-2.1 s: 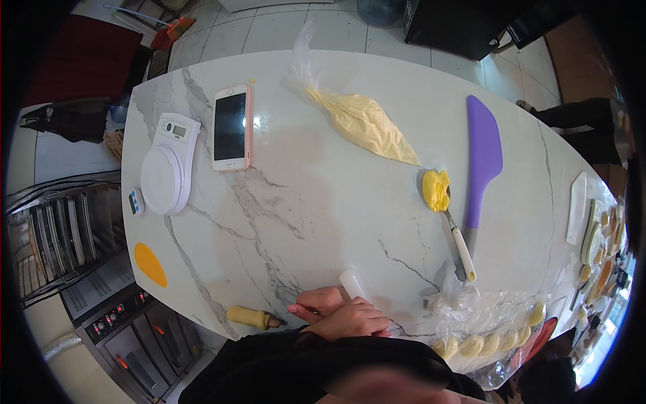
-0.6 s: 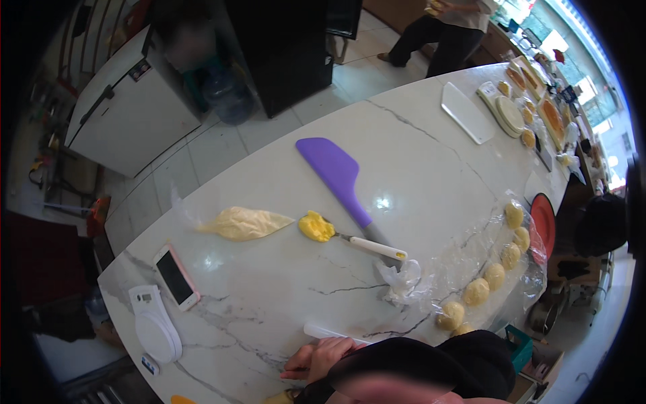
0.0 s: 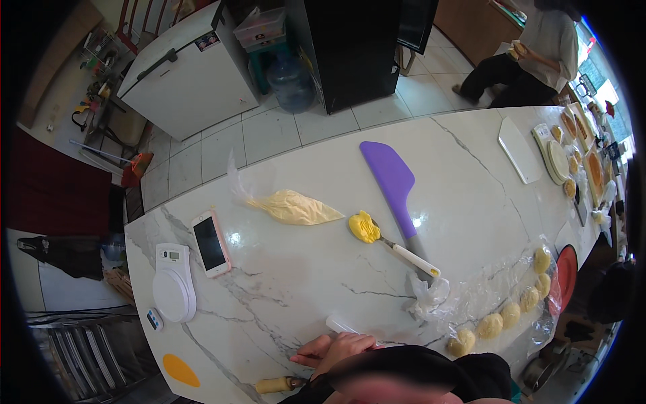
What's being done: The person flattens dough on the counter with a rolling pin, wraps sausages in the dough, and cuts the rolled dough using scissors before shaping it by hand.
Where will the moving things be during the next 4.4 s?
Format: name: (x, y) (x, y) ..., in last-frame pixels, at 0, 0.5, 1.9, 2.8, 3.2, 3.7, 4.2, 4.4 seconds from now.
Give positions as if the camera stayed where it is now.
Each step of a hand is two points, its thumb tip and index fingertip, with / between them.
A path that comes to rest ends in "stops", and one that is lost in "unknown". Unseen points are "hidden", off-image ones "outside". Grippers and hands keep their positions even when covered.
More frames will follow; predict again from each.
dough-wrapped sausage: hidden hidden (326, 365) (331, 362) (333, 363) (340, 368) (341, 373) (340, 375)
left hand: (379, 348)/(370, 346) (379, 338)/(367, 339) (278, 374)/(258, 374) (279, 367)/(259, 369) (282, 367)/(260, 370) (313, 377)/(306, 374) (315, 380)/(311, 376) (318, 382)/(313, 376)
right hand: (455, 329)/(457, 333) (365, 326)/(369, 326) (285, 301)/(293, 310) (340, 376)/(336, 366) (345, 375)/(338, 360) (363, 374)/(363, 366) stops

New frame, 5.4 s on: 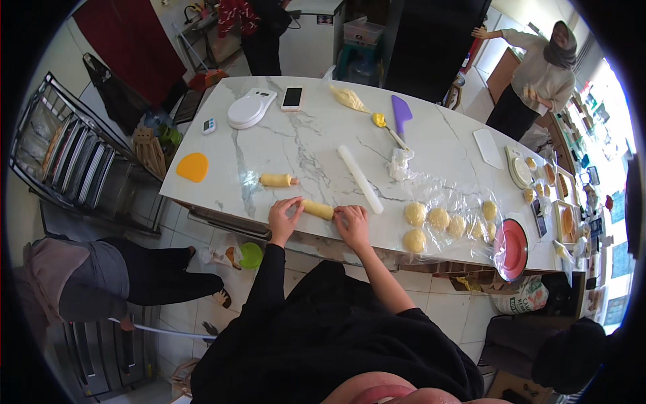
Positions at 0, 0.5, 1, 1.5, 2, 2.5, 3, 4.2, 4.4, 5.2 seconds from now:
left hand: (302, 204)/(300, 197) (301, 204)/(300, 197) (304, 205)/(303, 198) (311, 220)/(309, 201) (320, 189)/(324, 172) (228, 38)/(229, 31) (163, 75)/(163, 72) (315, 129)/(317, 127) (338, 118)/(338, 115) (435, 125)/(435, 117)
right hand: (338, 213)/(339, 209) (337, 213)/(337, 206) (341, 213)/(344, 207) (348, 222)/(348, 213) (348, 207)/(351, 203) (177, 146)/(189, 150) (249, 210)/(260, 211) (512, 265)/(517, 261) (543, 291)/(546, 289) (554, 269)/(552, 273)

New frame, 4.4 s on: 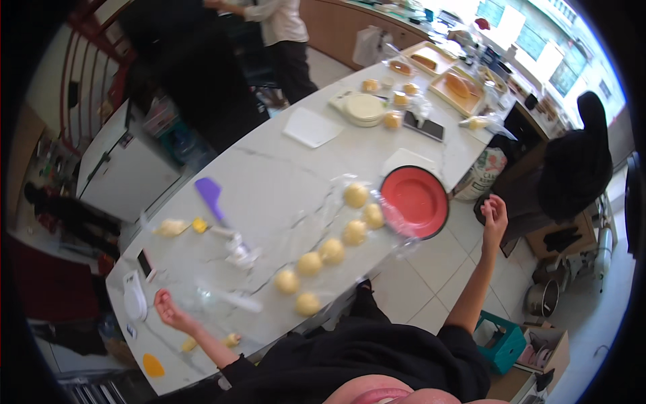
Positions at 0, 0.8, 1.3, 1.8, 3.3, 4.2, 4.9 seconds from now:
blue-handled scissors: hidden hidden (484, 109) (389, 131) (236, 334) (221, 345) (223, 347)
left hand: (163, 293)/(163, 288) (206, 234)/(200, 224) (193, 260)/(172, 259) (188, 312)/(163, 304) (247, 341)/(232, 323) (246, 338)/(240, 330) (245, 337)/(239, 331)
right hand: (488, 200)/(490, 193) (484, 131)/(487, 134) (497, 105)/(500, 100) (431, 108)/(432, 103) (254, 365)/(239, 318) (233, 370)/(224, 339) (225, 363)/(229, 347)

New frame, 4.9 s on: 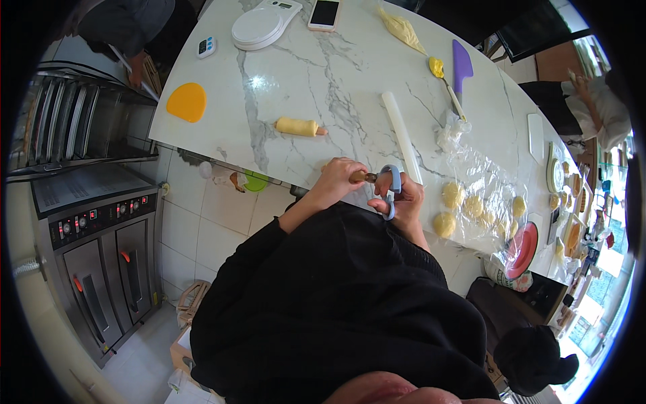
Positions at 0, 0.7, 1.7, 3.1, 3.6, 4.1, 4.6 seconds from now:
dough-wrapped sausage: (353, 177) (345, 171) (345, 171) (338, 171) (344, 171) stops
blue-handled scissors: (385, 184) (414, 159) (329, 120) (353, 168) (374, 159) (372, 173) (368, 175)
left hand: (363, 180)/(365, 169) (332, 139)/(331, 114) (321, 137)/(320, 120) (338, 176)/(342, 158) (340, 179)/(345, 155) (348, 183)/(352, 163) (348, 181)/(354, 164)
right hand: (367, 201)/(383, 189) (417, 207)/(441, 139) (314, 130)/(333, 116) (341, 210)/(367, 154) (392, 199)/(397, 148) (360, 227)/(381, 153) (367, 205)/(375, 170)

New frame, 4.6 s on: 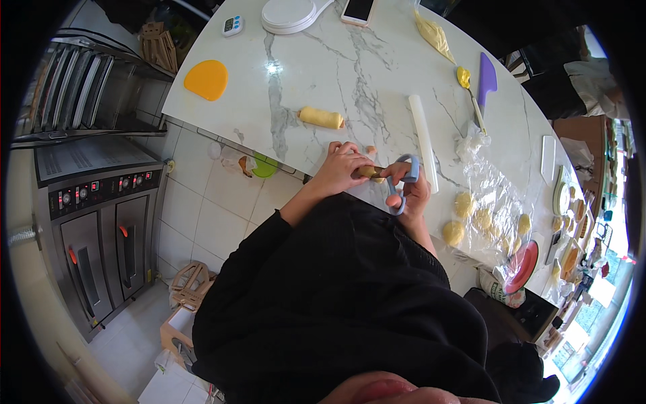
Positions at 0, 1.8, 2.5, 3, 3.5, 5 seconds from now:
dough-wrapped sausage: (368, 172) (327, 136) (327, 136) (327, 136) (327, 136) (358, 169)
blue-handled scissors: (392, 176) (324, 108) (343, 104) (337, 113) (352, 109) (396, 170)
left hand: (364, 178)/(372, 162) (311, 127)/(312, 109) (329, 135)/(330, 115) (329, 134)/(331, 118) (328, 132)/(329, 118) (360, 175)/(364, 155)
right hand: (388, 206)/(398, 172) (306, 144)/(330, 92) (341, 166)/(362, 85) (319, 160)/(342, 100) (334, 114)/(353, 111) (397, 212)/(421, 155)

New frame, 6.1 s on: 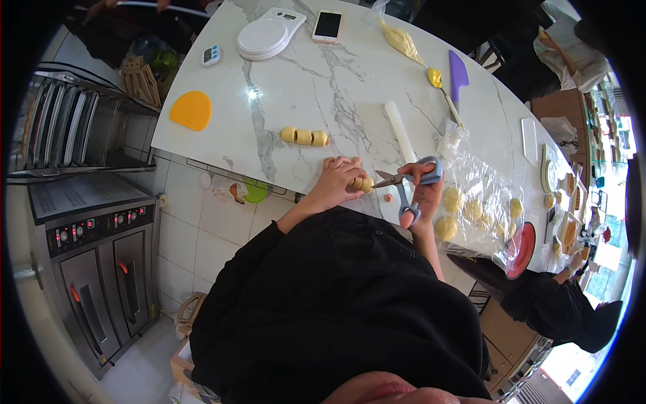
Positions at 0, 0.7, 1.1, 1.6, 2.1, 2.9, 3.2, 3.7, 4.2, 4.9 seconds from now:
blue-handled scissors: (403, 180) (398, 184) (434, 177) (421, 156) (395, 130) (430, 132) (397, 133) (371, 129) (393, 115) (357, 132)
cut piece of sausage roll: hidden hidden (320, 139) (365, 133) stops
cut piece of sausage roll: hidden hidden (305, 138) (305, 138) (305, 138) (305, 139) (332, 136) (351, 142) (348, 143) hidden
cut piece of sausage roll: hidden hidden hidden (287, 136) (287, 136) (287, 136) (287, 136) (287, 136) (287, 136) (330, 144)
left hand: (360, 192)/(363, 174) (360, 190)/(364, 175) (317, 144)/(316, 124) (362, 138)/(364, 125) (369, 145)/(371, 131) (307, 150)/(311, 129) (327, 145)/(331, 127) (347, 149)/(348, 135) (342, 148)/(346, 126) (333, 152)/(329, 132)
right hand: (403, 227)/(421, 164) (403, 203)/(407, 186) (456, 206)/(464, 158) (436, 183)/(447, 133) (385, 169)/(407, 115) (455, 164)/(457, 119) (415, 161)/(418, 118) (377, 170)/(379, 117) (409, 143)/(411, 117) (373, 182)/(371, 120)

